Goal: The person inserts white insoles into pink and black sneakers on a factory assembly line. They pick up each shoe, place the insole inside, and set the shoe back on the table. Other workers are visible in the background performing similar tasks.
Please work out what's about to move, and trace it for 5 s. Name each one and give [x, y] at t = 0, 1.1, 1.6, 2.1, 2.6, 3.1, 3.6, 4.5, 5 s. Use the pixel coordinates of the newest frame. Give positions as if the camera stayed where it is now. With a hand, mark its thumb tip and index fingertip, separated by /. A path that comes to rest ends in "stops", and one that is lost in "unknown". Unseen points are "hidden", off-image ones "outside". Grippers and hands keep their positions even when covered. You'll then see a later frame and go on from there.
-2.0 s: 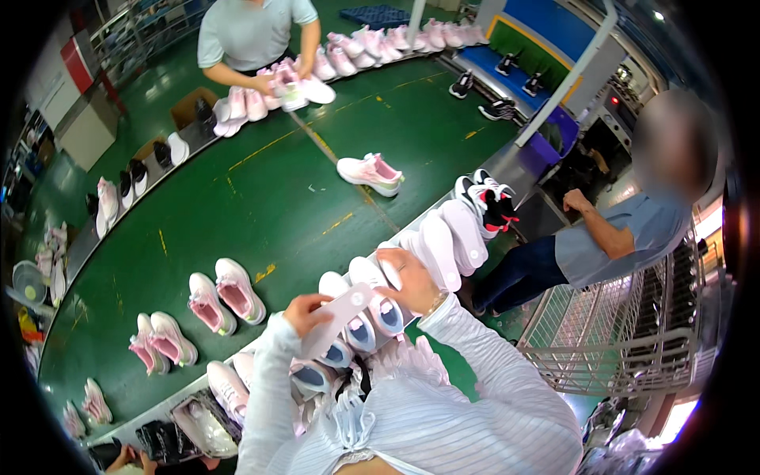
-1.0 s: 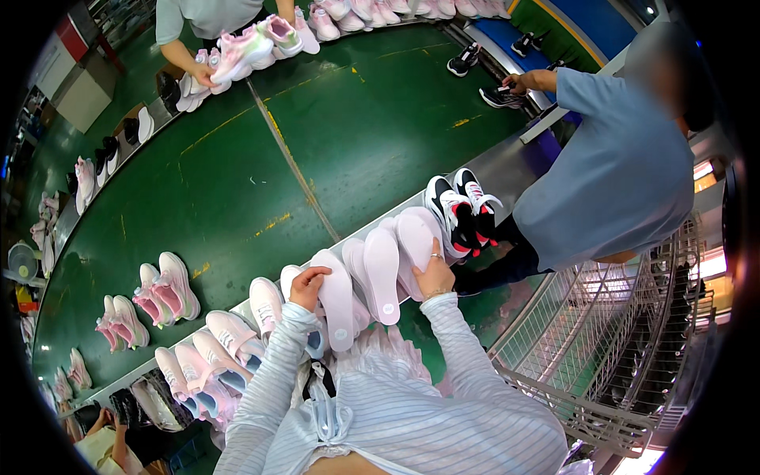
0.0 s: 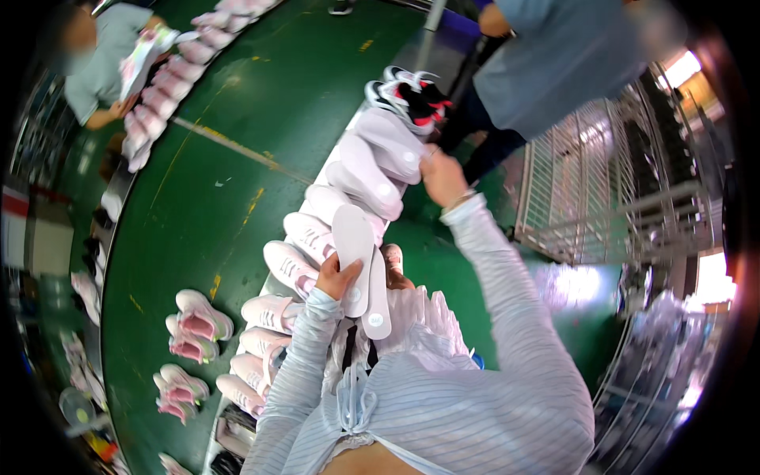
small bunch of white insoles: [357, 264] [404, 244] [318, 281] [327, 236] [407, 205] [461, 209] [485, 203] [493, 206] [467, 196]
single white insole: [391, 142] [525, 143] [357, 168] [365, 168] [434, 211] [530, 204] [535, 259] [590, 225] [649, 229]
left hand: [358, 265]/[357, 255] [410, 246]/[403, 236] [322, 281]/[318, 274] [324, 232]/[313, 211] [382, 160]/[399, 172] [455, 184]/[453, 192] [480, 197]/[478, 192] [491, 196]/[490, 195] [463, 191]/[460, 186]
right hand: [417, 160]/[422, 153] [523, 164]/[520, 159] [374, 189]/[372, 167] [378, 190]/[391, 162] [456, 243]/[456, 211] [547, 222]/[541, 222] [534, 276]/[536, 268] [577, 256]/[572, 255] [557, 239]/[556, 232]

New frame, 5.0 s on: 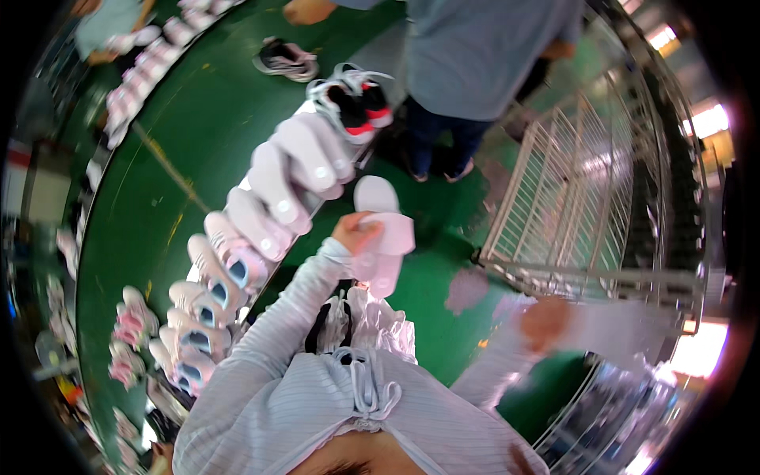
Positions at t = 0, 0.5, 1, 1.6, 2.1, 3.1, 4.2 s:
small bunch of white insoles: [381, 234] [179, 253] [190, 280] [205, 251] [238, 208] [317, 161] hidden
single white insole: [612, 329] [374, 185] [271, 176] [244, 185] hidden hidden hidden
black and pink sneaker: [286, 59] [286, 59] [286, 59] [286, 59] [286, 59] [286, 59] [246, 62]
left hand: [375, 229]/[377, 221] [161, 265]/[166, 254] [178, 285]/[182, 277] [194, 243]/[201, 236] [235, 211]/[226, 193] [314, 170]/[303, 163] [299, 214]/[285, 214]
right hand: [494, 300]/[498, 290] [395, 227]/[400, 209] [292, 206]/[301, 178] [241, 257]/[243, 218] [276, 199]/[283, 181] [328, 155]/[338, 157] [266, 69]/[268, 65]

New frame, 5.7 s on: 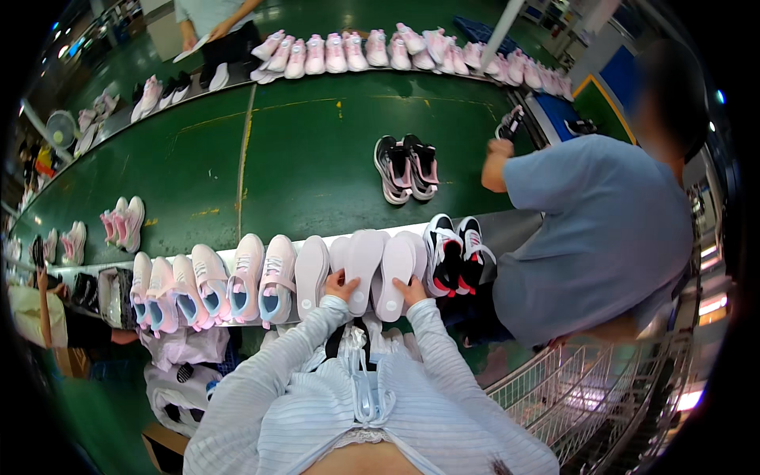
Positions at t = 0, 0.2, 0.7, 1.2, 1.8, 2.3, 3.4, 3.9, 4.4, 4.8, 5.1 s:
stack of white insoles: [311, 273] [311, 273] [311, 273] [311, 273] [311, 273] [311, 273] [314, 269] [320, 279] [319, 275] [288, 263] [276, 252]
stack of white insoles: [360, 268] [361, 267] [358, 265] [357, 270] [355, 274] [359, 273] [355, 272] [358, 277] [360, 276] [360, 276] [307, 275]
left hand: [352, 279]/[341, 270] [364, 280]/[343, 265] [348, 264]/[344, 263] [359, 278]/[356, 266] [350, 283]/[346, 267] [355, 284]/[335, 260] [325, 295]/[294, 269] [324, 292]/[313, 290] [325, 284]/[330, 289] [299, 278]/[300, 269] [262, 261]/[294, 257]
right hand: [391, 278]/[399, 272] [389, 278]/[411, 267] [401, 275]/[420, 264] [389, 287]/[410, 266] [405, 271]/[416, 267] [406, 280]/[427, 277] [358, 299]/[373, 282] [349, 291]/[368, 284] [358, 287]/[352, 292] [368, 296]/[361, 290] [308, 307]/[318, 288]

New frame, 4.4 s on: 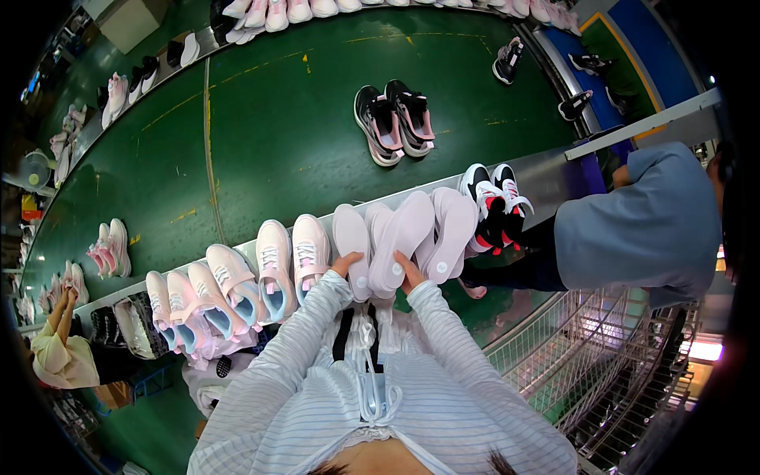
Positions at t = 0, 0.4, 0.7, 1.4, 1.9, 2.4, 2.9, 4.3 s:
stack of white insoles: [351, 247] [321, 245] [312, 244] [294, 253] hidden hidden hidden outside
stack of white insoles: [399, 243] [410, 252] [360, 272] [319, 273] [349, 253] [352, 251] [352, 251] hidden
stack of white insoles: [449, 233] [449, 233] [449, 233] [449, 233] [449, 233] [436, 229] [399, 242] outside
left hand: [360, 255]/[364, 258] [335, 258]/[332, 246] [298, 257]/[329, 240] [268, 248]/[301, 234] unknown
right hand: [396, 254]/[388, 257] [417, 268]/[404, 260] [364, 299]/[365, 271] [346, 294]/[359, 262] [357, 258]/[371, 245] [445, 235]/[460, 242] [394, 248]/[406, 245] outside

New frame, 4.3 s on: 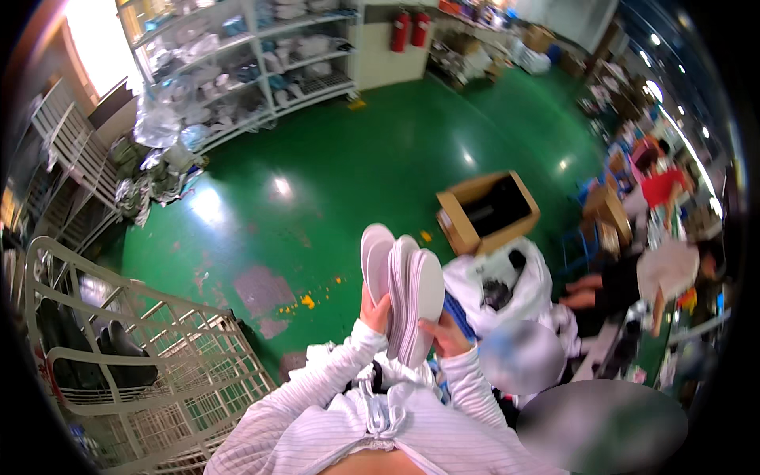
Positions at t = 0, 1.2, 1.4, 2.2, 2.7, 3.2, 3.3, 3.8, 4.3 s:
stack of white insoles: [379, 271] [225, 57] [224, 58] [227, 57] [227, 60] [227, 59] [226, 61] [226, 45] [226, 45]
stack of white insoles: [418, 302] [258, 50] [244, 50] [259, 65] [259, 65] [261, 71] [259, 70] hidden hidden
few perforated white insoles: hidden hidden hidden hidden hidden hidden hidden [205, 43] [162, 17]
thin stack of white insoles: hidden hidden hidden hidden hidden hidden hidden [248, 28] [212, 4]
left hand: [389, 296]/[381, 278] [220, 57]/[222, 60] [221, 56]/[221, 60] [231, 57]/[217, 58] [225, 58]/[216, 65] [228, 58]/[215, 59] [226, 60]/[215, 61] [205, 40]/[208, 45] [165, 25]/[159, 21]
right hand: [421, 325]/[419, 307] [255, 41]/[258, 41] [244, 41]/[249, 39] [250, 50]/[258, 43] [238, 43]/[246, 42] [240, 40]/[247, 39] [241, 38]/[246, 34] [247, 23]/[240, 32] [211, 3]/[210, 0]

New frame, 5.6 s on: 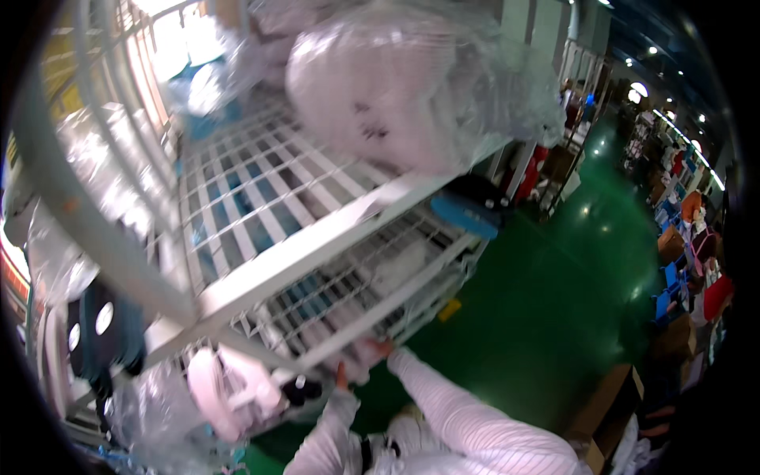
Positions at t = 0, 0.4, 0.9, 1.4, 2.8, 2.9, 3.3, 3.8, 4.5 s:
stack of white insoles with stickers: [341, 354] [310, 352] [433, 418] hidden hidden hidden hidden hidden hidden
stack of white insoles with stickers: [362, 338] [337, 342] [446, 434] hidden hidden hidden hidden hidden hidden
left hand: [332, 362]/[341, 361] [371, 325]/[375, 326] [470, 432]/[473, 425] unknown
right hand: [361, 342]/[368, 338] [343, 344]/[353, 338] [441, 447]/[441, 436] unknown

